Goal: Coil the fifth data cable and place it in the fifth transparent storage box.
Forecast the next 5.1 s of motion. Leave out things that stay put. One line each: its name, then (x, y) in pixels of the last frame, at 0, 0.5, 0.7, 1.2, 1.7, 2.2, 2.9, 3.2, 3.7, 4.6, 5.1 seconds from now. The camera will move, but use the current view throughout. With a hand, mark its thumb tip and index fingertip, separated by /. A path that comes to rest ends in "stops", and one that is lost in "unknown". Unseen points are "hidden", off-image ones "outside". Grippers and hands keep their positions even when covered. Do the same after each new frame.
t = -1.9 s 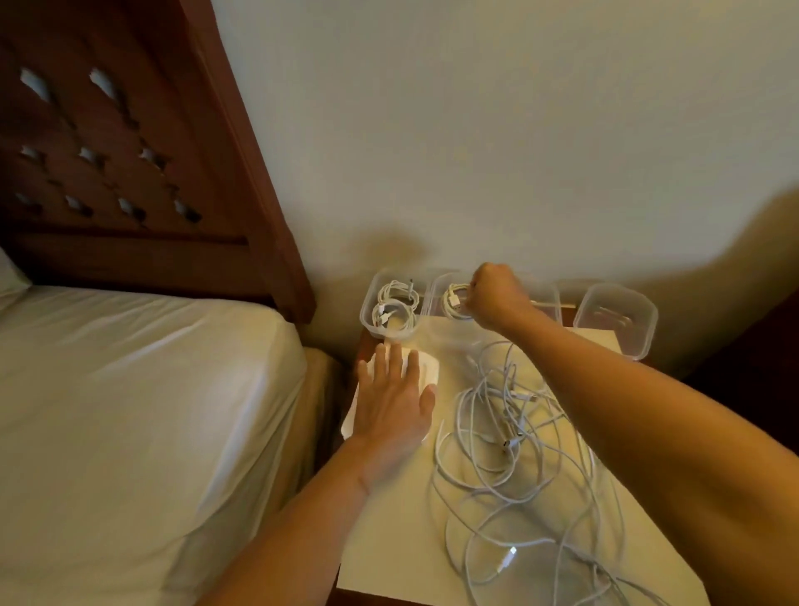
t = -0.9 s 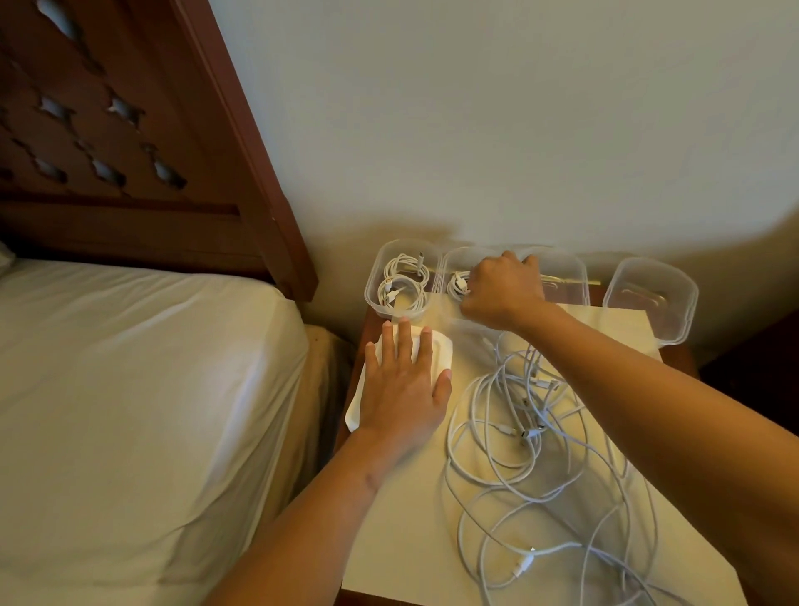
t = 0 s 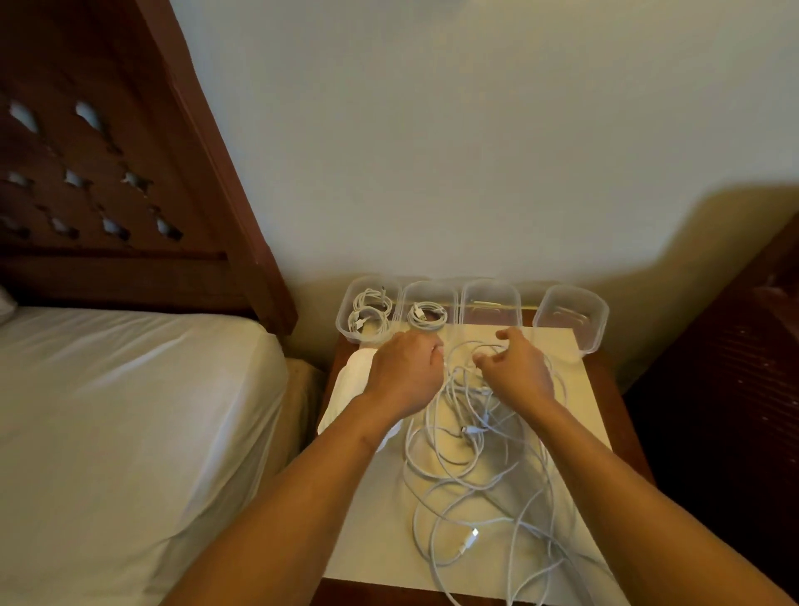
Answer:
long white data cable: (478, 419) (501, 362) (533, 341) (518, 333) (537, 372) (501, 313) (541, 347) (537, 309) (529, 316) (502, 344) (515, 388)
left hand: (437, 345)/(437, 357) (492, 333)/(495, 351) (528, 317)/(531, 336) (440, 160)/(459, 177) (551, 346)/(521, 364) (427, 261)/(430, 274) (528, 301)/(514, 320) (524, 205)/(523, 226) (480, 240)/(478, 269) (470, 267)/(506, 293) (539, 307)/(553, 317)
right hand: (475, 350)/(493, 335) (516, 340)/(522, 320) (500, 356)/(528, 316) (528, 370)/(510, 393) (555, 348)/(534, 376) (535, 355)/(525, 365) (557, 369)/(560, 367) (514, 433)/(515, 433) (511, 369)/(492, 381) (515, 412)/(503, 408) (505, 416)/(502, 414)

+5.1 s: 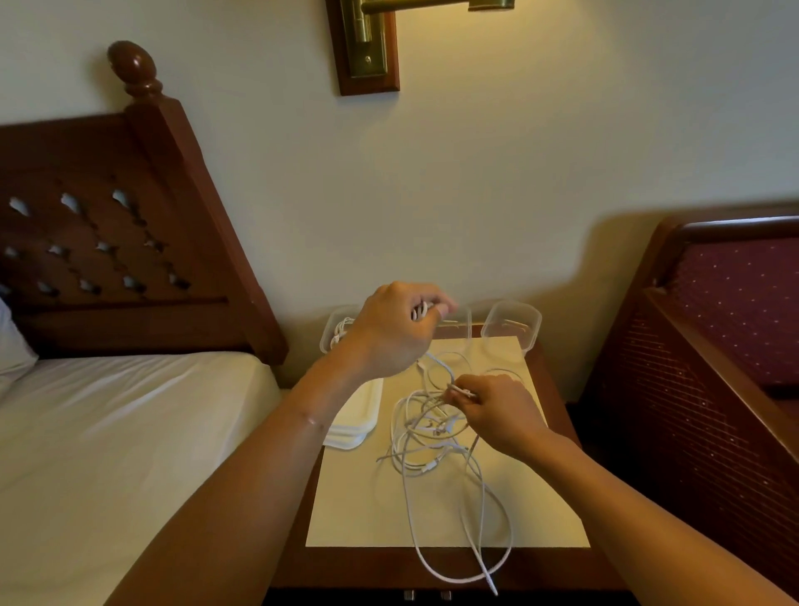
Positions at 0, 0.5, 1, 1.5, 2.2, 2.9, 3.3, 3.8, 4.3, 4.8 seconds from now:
long white data cable: (437, 360) (448, 369) (431, 328) (412, 331) (448, 525) (479, 487) (461, 517) (439, 471) (482, 503) (464, 528)
left hand: (441, 301)/(453, 308) (454, 355)/(445, 378) (402, 264)/(416, 285) (389, 295)/(393, 321) (476, 449)/(497, 495) (467, 494)/(478, 537) (480, 439)/(557, 550) (449, 409)/(486, 400) (489, 457)/(519, 519) (487, 478)/(557, 530)
right hand: (443, 390)/(444, 392) (443, 373)/(447, 357) (474, 383)/(463, 344) (461, 386)/(455, 312) (558, 423)/(533, 428) (501, 472)/(491, 497) (479, 448)/(463, 453) (448, 511)/(443, 541) (497, 514)/(506, 502) (492, 456)/(476, 464)

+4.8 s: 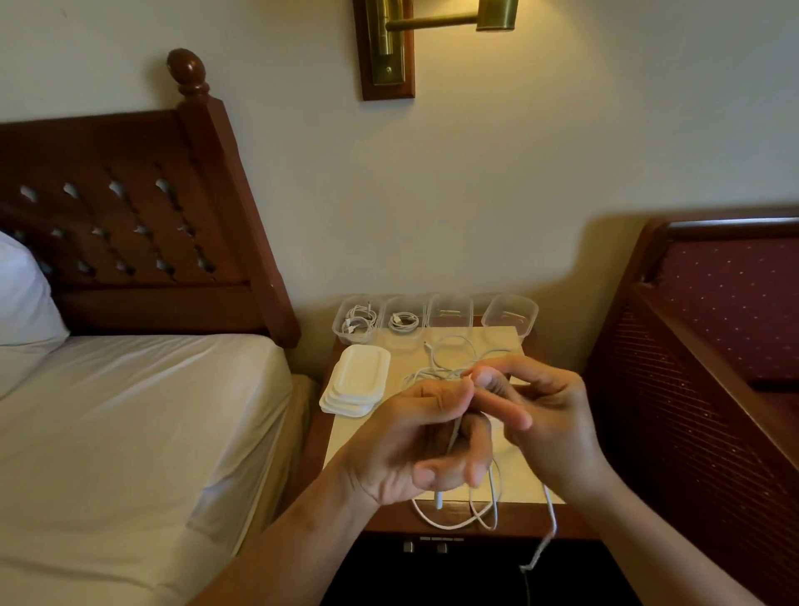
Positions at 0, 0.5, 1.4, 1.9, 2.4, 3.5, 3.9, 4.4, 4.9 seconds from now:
long white data cable: (459, 425) (445, 382) (467, 407) (441, 376) (463, 418) (457, 401) (463, 405) (472, 397) (472, 402)
left hand: (479, 385)/(531, 420) (462, 360)/(488, 361) (468, 350)/(527, 380) (449, 336)/(474, 349) (478, 384)/(511, 447) (473, 365)/(471, 407) (475, 372)/(486, 444) (470, 360)/(432, 402) (466, 361)/(478, 404)
right hand: (484, 375)/(471, 380) (437, 446)/(444, 465) (472, 396)/(450, 385) (438, 443)/(433, 464) (490, 381)/(477, 382) (455, 428)/(455, 442) (475, 398)/(479, 384) (490, 365)/(466, 385) (485, 376)/(471, 374)

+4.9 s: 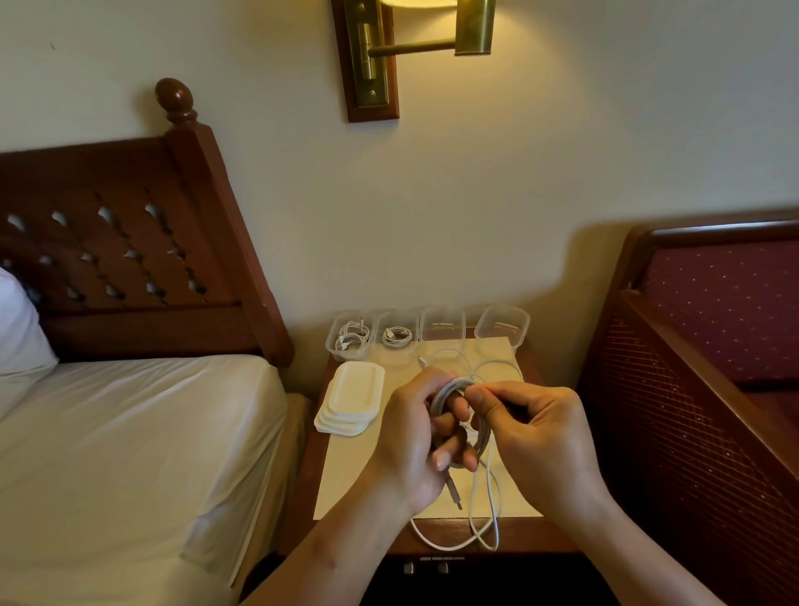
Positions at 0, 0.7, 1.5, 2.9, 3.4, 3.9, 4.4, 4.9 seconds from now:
long white data cable: (463, 419) (475, 417) (480, 403) (470, 397) (476, 397) (468, 386) (469, 393) (474, 394)
left hand: (456, 377)/(469, 421) (453, 370)/(454, 416) (463, 359)/(452, 401) (449, 347)/(477, 371) (457, 345)/(468, 384) (445, 336)/(464, 382) (447, 344)/(455, 385) (455, 345)/(468, 387)
right hand: (475, 392)/(461, 391) (481, 387)/(469, 392) (503, 345)/(493, 329) (469, 372)/(460, 350) (486, 329)/(490, 324) (484, 336)/(458, 346) (472, 403)/(466, 325) (482, 410)/(461, 348)

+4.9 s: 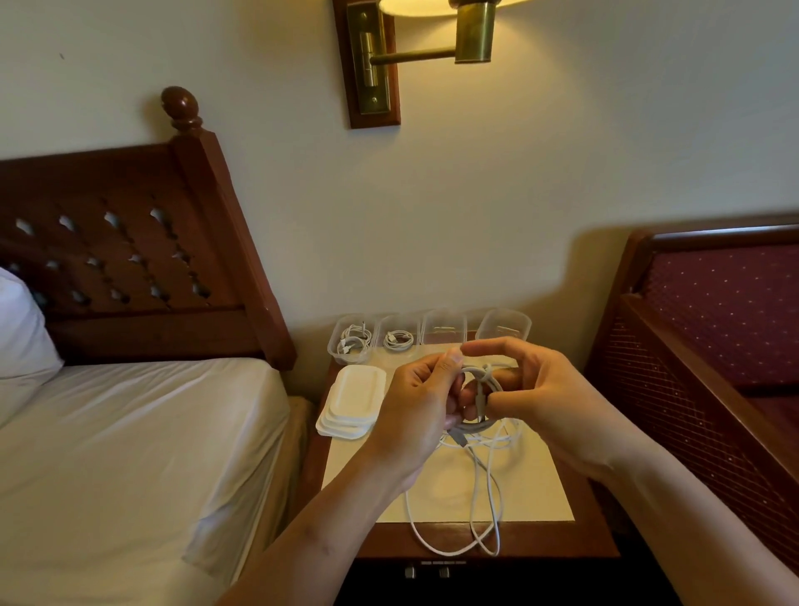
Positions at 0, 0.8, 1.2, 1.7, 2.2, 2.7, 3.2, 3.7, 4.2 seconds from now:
long white data cable: (473, 399) (465, 400) (467, 392) (467, 381) (470, 400) (481, 380) (470, 386) (478, 394) (487, 399)
left hand: (455, 350)/(468, 391) (444, 354)/(454, 394) (454, 338)/(464, 382) (448, 332)/(456, 375) (464, 343)/(463, 385) (433, 378)/(450, 389) (459, 366)/(460, 356) (477, 370)/(443, 381) (457, 368)/(470, 397)
right hand: (482, 414)/(461, 352) (468, 404)/(471, 363) (475, 385)/(474, 378) (498, 363)/(502, 355) (482, 374)/(473, 391) (501, 362)/(505, 384) (481, 366)/(488, 396) (486, 368)/(478, 393) (497, 367)/(490, 403)

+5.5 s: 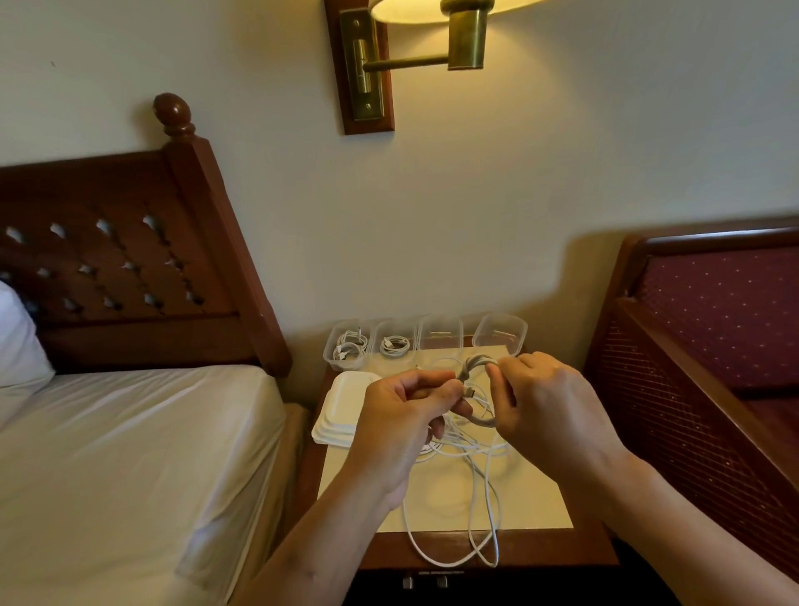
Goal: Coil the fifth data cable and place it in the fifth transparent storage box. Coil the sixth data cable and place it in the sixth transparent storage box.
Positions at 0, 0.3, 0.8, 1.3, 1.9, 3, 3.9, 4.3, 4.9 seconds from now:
long white data cable: (477, 390) (477, 387) (467, 380) (461, 416) (462, 416) (399, 334) (386, 348) stops
left hand: (455, 387)/(460, 380) (467, 374)/(454, 368) (467, 373)/(469, 389) (437, 405)/(458, 417) (418, 404)/(443, 416) (364, 358)/(368, 369) (375, 359)/(367, 360) unknown
right hand: (491, 371)/(501, 392) (489, 363)/(472, 378) (486, 363)/(473, 364) (480, 404)/(481, 428) (501, 404)/(473, 385) (413, 322)/(413, 337) (391, 348)/(394, 349) (388, 344)/(393, 351) (388, 349)/(384, 337)

